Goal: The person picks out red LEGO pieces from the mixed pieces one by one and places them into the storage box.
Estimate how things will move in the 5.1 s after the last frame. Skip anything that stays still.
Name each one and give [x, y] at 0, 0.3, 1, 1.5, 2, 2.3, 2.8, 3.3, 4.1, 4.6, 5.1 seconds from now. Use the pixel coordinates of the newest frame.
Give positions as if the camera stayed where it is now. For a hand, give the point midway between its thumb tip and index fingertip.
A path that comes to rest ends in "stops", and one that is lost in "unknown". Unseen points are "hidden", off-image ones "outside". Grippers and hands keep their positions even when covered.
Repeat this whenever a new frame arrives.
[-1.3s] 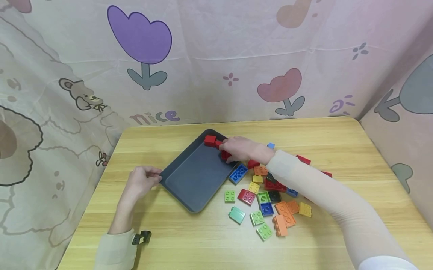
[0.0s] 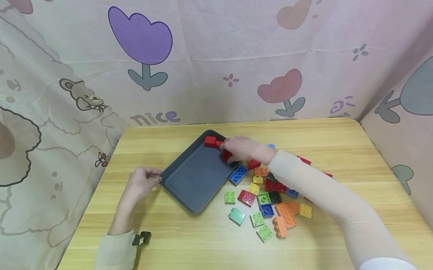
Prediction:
right hand: [220, 159] [221, 155] [232, 151] [241, 150] [247, 161] [246, 166] [245, 169] [247, 169] [247, 169] [247, 167] [247, 165]

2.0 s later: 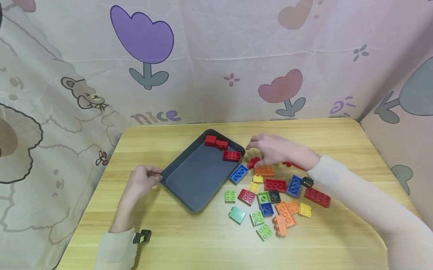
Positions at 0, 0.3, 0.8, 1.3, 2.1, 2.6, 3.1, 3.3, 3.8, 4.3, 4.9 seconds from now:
small red LEGO brick: [254, 163] [254, 163] [254, 162] [253, 162] [253, 162] [254, 160] [254, 159] [255, 157] [252, 152] [242, 148] [228, 145]
right hand: [247, 160] [247, 165] [246, 168] [247, 168] [247, 168] [247, 166] [247, 164] [247, 163] [245, 157] [235, 152] [222, 150]

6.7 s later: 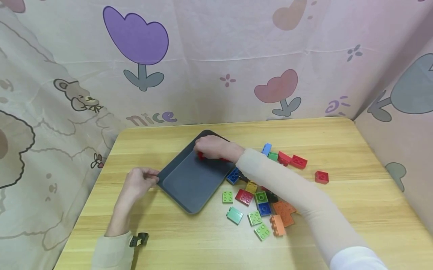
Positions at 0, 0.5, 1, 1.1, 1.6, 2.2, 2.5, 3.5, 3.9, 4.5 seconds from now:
right hand: [195, 154] [194, 153] [191, 152] [191, 152] [191, 151] [192, 151] [194, 147] [210, 139] [221, 137] [246, 139]

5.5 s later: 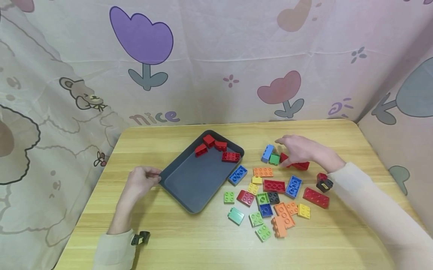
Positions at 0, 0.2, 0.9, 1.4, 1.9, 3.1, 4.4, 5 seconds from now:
small red LEGO brick: [285, 158] [285, 158] [284, 158] [283, 156] [284, 157] [284, 148] [263, 138] [247, 138]
right hand: [275, 155] [275, 158] [275, 161] [276, 162] [276, 162] [278, 153] [255, 144] [240, 143]

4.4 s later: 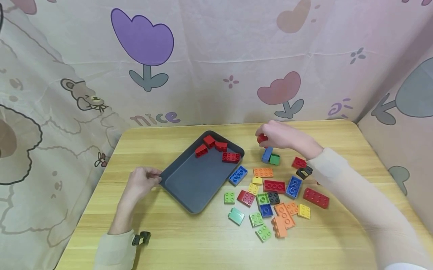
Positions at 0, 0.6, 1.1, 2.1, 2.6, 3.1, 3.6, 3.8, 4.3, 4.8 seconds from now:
small red LEGO brick: [262, 138] [247, 138] [238, 139] [221, 145] [216, 147] [212, 150] [209, 153] stops
right hand: [255, 144] [240, 143] [230, 145] [214, 149] [209, 150] [206, 154] stops

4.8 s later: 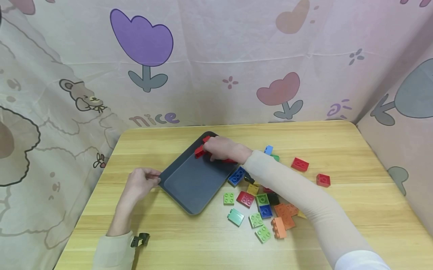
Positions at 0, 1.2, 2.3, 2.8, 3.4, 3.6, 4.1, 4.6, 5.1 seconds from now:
right hand: [204, 158] [209, 150] [230, 141] [251, 136] [270, 142] [275, 144] [281, 152] [287, 162] [288, 166]

